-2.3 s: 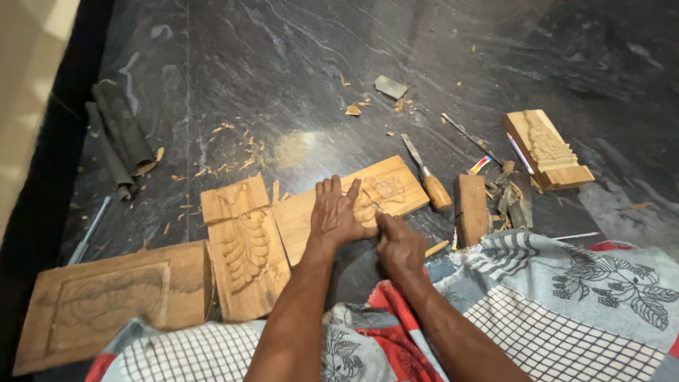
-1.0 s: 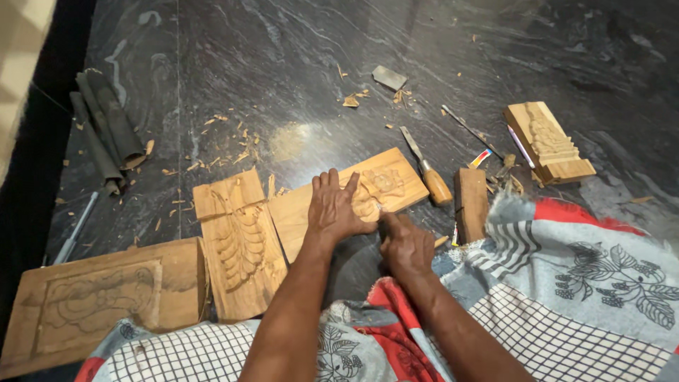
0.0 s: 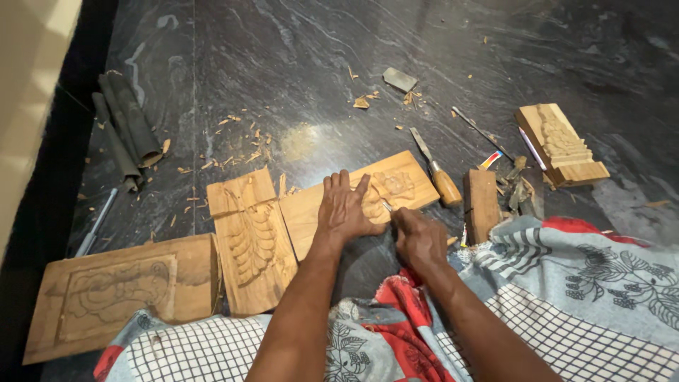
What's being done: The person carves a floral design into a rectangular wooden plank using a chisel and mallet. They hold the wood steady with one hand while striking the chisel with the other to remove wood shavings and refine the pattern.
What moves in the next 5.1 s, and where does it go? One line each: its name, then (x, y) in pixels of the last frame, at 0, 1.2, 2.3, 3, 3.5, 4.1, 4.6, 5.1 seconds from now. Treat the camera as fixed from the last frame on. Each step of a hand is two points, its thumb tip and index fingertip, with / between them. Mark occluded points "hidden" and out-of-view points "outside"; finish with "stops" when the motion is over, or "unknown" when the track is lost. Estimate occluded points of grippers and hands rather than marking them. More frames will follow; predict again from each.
light wooden plank with carved relief: (359, 203) (364, 201) (362, 205) (362, 207) (363, 206) (365, 215) stops
small carving chisel with dark handle: (390, 209) (425, 190) (388, 227) (388, 229) (414, 222) (425, 201) (423, 203) (420, 209)
left hand: (384, 229)/(365, 174) (373, 232)/(376, 178) (355, 186)/(346, 173) (356, 188)/(347, 174) (354, 187)/(343, 174) (370, 262)/(333, 194) (373, 263)/(337, 198) (379, 261)/(343, 195)
right hand: (400, 221)/(396, 218) (428, 199)/(432, 189) (398, 238)/(393, 230) (397, 239)/(394, 235) (418, 228)/(411, 221) (436, 208)/(433, 200) (434, 204)/(433, 193) (428, 208)/(431, 200)

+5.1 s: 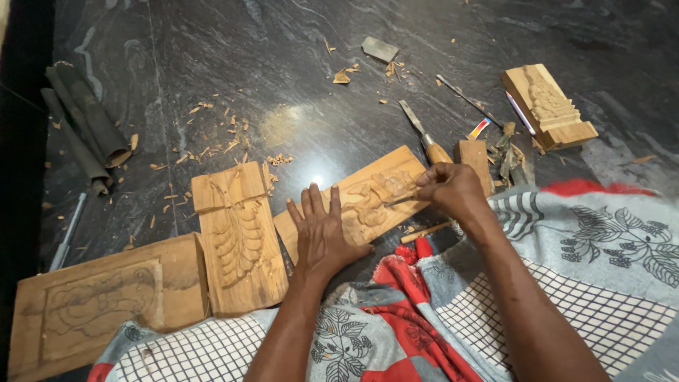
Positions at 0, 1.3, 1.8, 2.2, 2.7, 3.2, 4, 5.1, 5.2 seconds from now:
small carving chisel with dark handle: (410, 195) (405, 191) (397, 196) (407, 187) (403, 183) (404, 185) (395, 186) (396, 187) (403, 181)
right hand: (417, 194)/(419, 185) (412, 186)/(405, 183) (405, 190)/(402, 186) (417, 182)/(418, 180) (400, 175)/(407, 160) (401, 178)/(414, 165) (392, 179)/(403, 165) (391, 178)/(403, 165) (404, 172)/(411, 162)

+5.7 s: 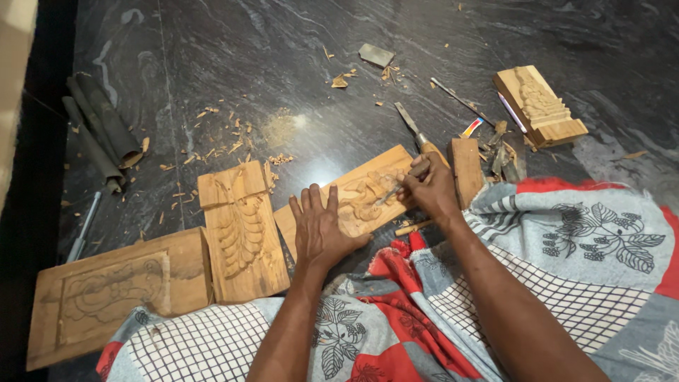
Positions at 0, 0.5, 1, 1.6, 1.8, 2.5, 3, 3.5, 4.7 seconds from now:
small carving chisel with dark handle: (404, 181) (401, 189) (406, 186) (400, 185) (399, 186) (400, 184) (394, 183) (417, 192) (417, 203)
right hand: (401, 175)/(413, 165) (401, 183)/(411, 174) (406, 178)/(417, 166) (396, 175)/(408, 164) (394, 179)/(406, 169) (396, 175)/(407, 163) (388, 181)/(393, 167) (420, 183)/(432, 176) (415, 196)/(418, 195)

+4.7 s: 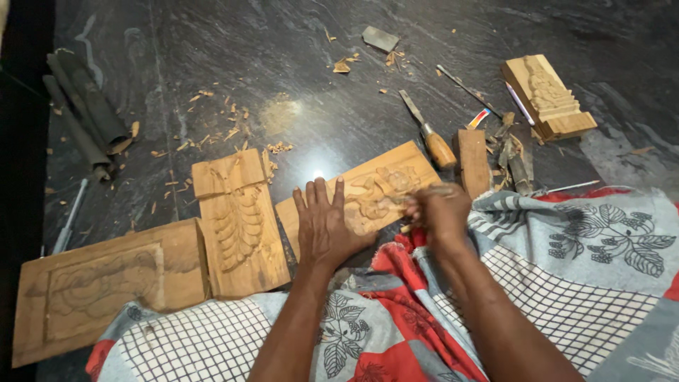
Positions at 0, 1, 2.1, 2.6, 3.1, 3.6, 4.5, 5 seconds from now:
small carving chisel with dark handle: (420, 196) (408, 186) (403, 182) (408, 166) (408, 179) (407, 177) (407, 181) (404, 175)
right hand: (419, 189)/(421, 188) (408, 179)/(421, 175) (399, 181)/(410, 171) (410, 155)/(418, 151) (408, 177)/(419, 166) (407, 171)/(416, 160) (404, 177)/(415, 167) (398, 174)/(408, 164)

